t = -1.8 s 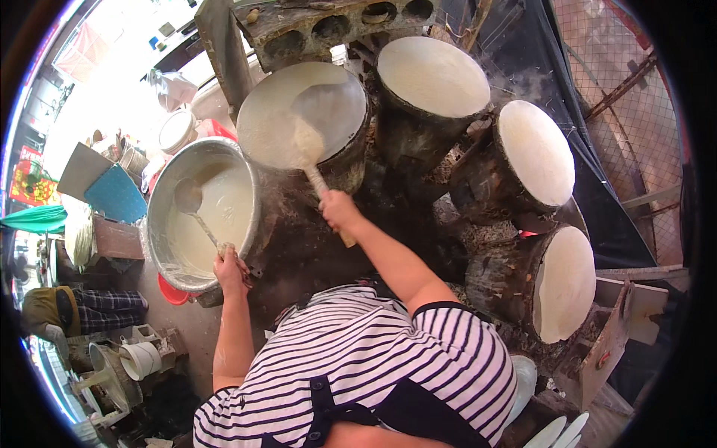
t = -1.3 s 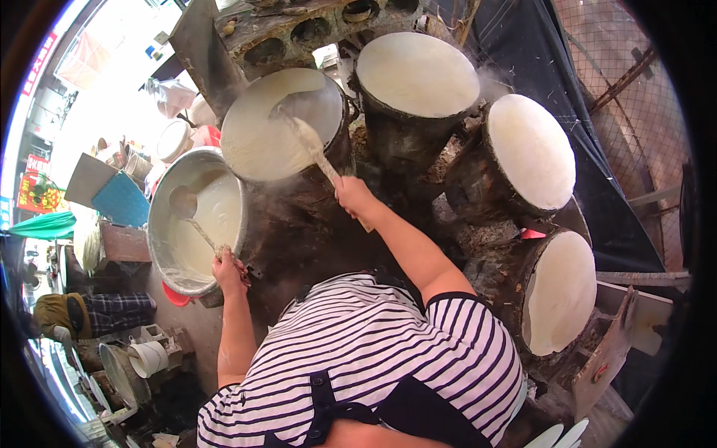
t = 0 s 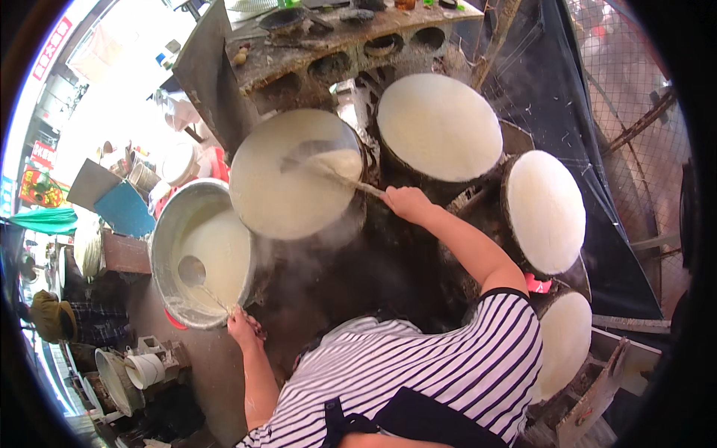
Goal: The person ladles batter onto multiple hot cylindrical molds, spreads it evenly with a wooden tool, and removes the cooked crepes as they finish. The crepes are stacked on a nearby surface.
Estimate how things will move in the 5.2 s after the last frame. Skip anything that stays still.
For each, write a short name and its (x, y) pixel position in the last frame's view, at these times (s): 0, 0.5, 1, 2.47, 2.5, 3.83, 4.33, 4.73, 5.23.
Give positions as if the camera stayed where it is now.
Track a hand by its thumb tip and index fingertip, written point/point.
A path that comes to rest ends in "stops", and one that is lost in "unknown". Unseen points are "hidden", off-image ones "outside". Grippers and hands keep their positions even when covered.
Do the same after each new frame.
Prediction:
metal ladle: (207, 292) (209, 284) (210, 274) (226, 223) (219, 224) (210, 263) (232, 255) (233, 255) (225, 272)
long spatula with wooden handle: (353, 184) (348, 171) (327, 164) (292, 201) (292, 196) (219, 270) (229, 256) (237, 255) (234, 274)
large round cooked crepe: (563, 343) (563, 343) (563, 343) (563, 343) (563, 343) (563, 343) (592, 355) outside outside
left hand: (236, 307)/(242, 314) (237, 302)/(243, 310) (239, 296)/(244, 303) (213, 239)/(212, 246) (205, 242)/(205, 247) (206, 271)/(212, 263) (239, 262)/(244, 259) (238, 266)/(243, 266) (250, 289)/(254, 291)
right hand: (378, 189)/(384, 189) (361, 191)/(359, 170) (353, 194)/(351, 178) (300, 248)/(302, 230) (307, 245)/(310, 227) (506, 323)/(523, 317) (578, 390)/(573, 389) outside outside

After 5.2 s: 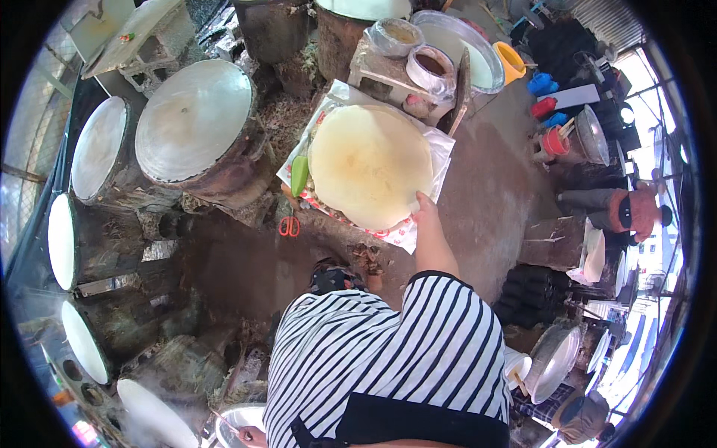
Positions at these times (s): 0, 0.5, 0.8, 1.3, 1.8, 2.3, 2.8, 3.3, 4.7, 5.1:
metal ladle: (233, 431) (276, 434) (302, 439) (295, 429) (280, 413) outside outside outside (161, 106) (206, 106)
long spatula with wooden handle: (229, 424) (270, 428) (305, 423) (251, 416) (252, 414) outside outside (265, 436) (272, 136) (248, 157)
large round cooked crepe: (370, 165) (337, 156) stops
left hand: (236, 406)/(235, 403) (274, 434)/(272, 434) (306, 432)/(307, 431) (293, 419)/(293, 413) (276, 403)/(278, 399) outside outside outside (160, 141)/(160, 147) (193, 141)/(194, 138)
right hand: (417, 189)/(415, 189) (406, 139)/(412, 138) (236, 330)/(237, 332) (243, 400)/(242, 401) (238, 401)/(239, 397) outside/(199, 447) (192, 430)/(191, 443) (252, 412)/(260, 412) (280, 197)/(278, 199) (239, 204)/(238, 202)

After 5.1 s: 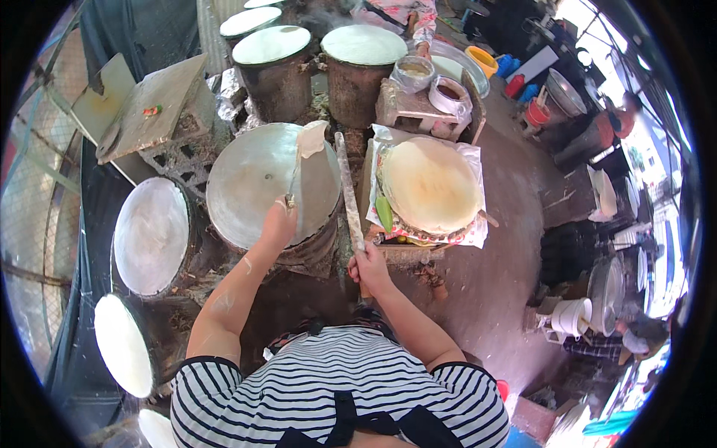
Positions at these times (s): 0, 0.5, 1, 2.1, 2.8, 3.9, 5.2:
metal ladle: (298, 168) (274, 166) (248, 160) (213, 183) (203, 207) (194, 233) (179, 258)
long spatula with wooden handle: (352, 207) (328, 197) (308, 183) (279, 183) (285, 175) (268, 188) (232, 240)
left hand: (295, 204)/(290, 201) (268, 205)/(261, 190) (254, 206)/(245, 194) (236, 225)/(237, 225) (235, 243)/(235, 244) (233, 264)/(236, 266) (206, 291)/(211, 292)
right hand: (357, 250)/(353, 249) (336, 234)/(336, 223) (321, 218)/(319, 209) (298, 211)/(298, 206) (305, 191)/(303, 185) (307, 192)/(300, 192) (244, 264)/(244, 269)

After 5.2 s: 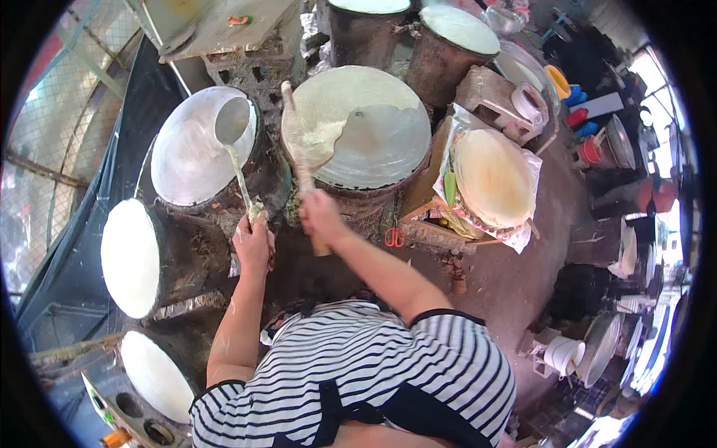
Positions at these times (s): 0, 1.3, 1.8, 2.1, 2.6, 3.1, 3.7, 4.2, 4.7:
metal ladle: (239, 171) (278, 172) (316, 165) (327, 158) (330, 160) (315, 154) (315, 148) (329, 142) (320, 147)
long spatula with wooden handle: (303, 168) (341, 200) (346, 203) (391, 186) (385, 188) (406, 138) (416, 113) (418, 139) (396, 147)
left hand: (260, 214)/(264, 218) (293, 219)/(294, 224) (329, 212)/(329, 222) (342, 208)/(343, 218) (346, 206)/(349, 219) (336, 204)/(340, 214) (333, 196)/(336, 206) (344, 192)/(346, 200) (332, 191)/(335, 204)
right hand: (308, 197)/(305, 202) (347, 222)/(338, 236) (359, 226)/(358, 238) (398, 204)/(392, 223) (408, 211)/(404, 203) (426, 169)/(417, 157) (423, 152)/(422, 144) (418, 168)/(421, 148) (407, 177)/(406, 159)

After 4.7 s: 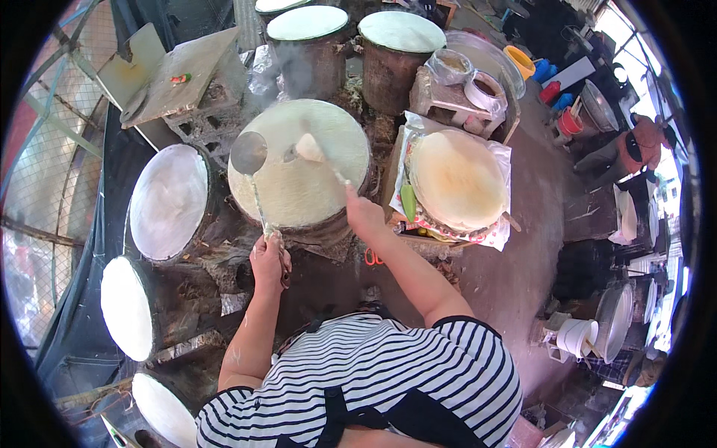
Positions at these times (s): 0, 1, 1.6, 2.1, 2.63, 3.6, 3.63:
metal ladle: (255, 194) (251, 208) (227, 204) (216, 217) (211, 223) (203, 249) (200, 257)
long spatula with wooden handle: (338, 175) (261, 200) (319, 163) (330, 124) (357, 116) (240, 210) (234, 215)
left hand: (274, 233)/(279, 244) (246, 222)/(248, 228) (222, 236)/(237, 234) (219, 247)/(234, 244) (212, 260)/(219, 264) (206, 291)/(217, 280) (205, 298)/(216, 285)
right hand: (353, 202)/(350, 184) (281, 245)/(286, 229) (341, 191)/(337, 176) (341, 146)/(342, 142) (345, 118)/(346, 126) (286, 190)/(283, 179) (267, 225)/(264, 214)

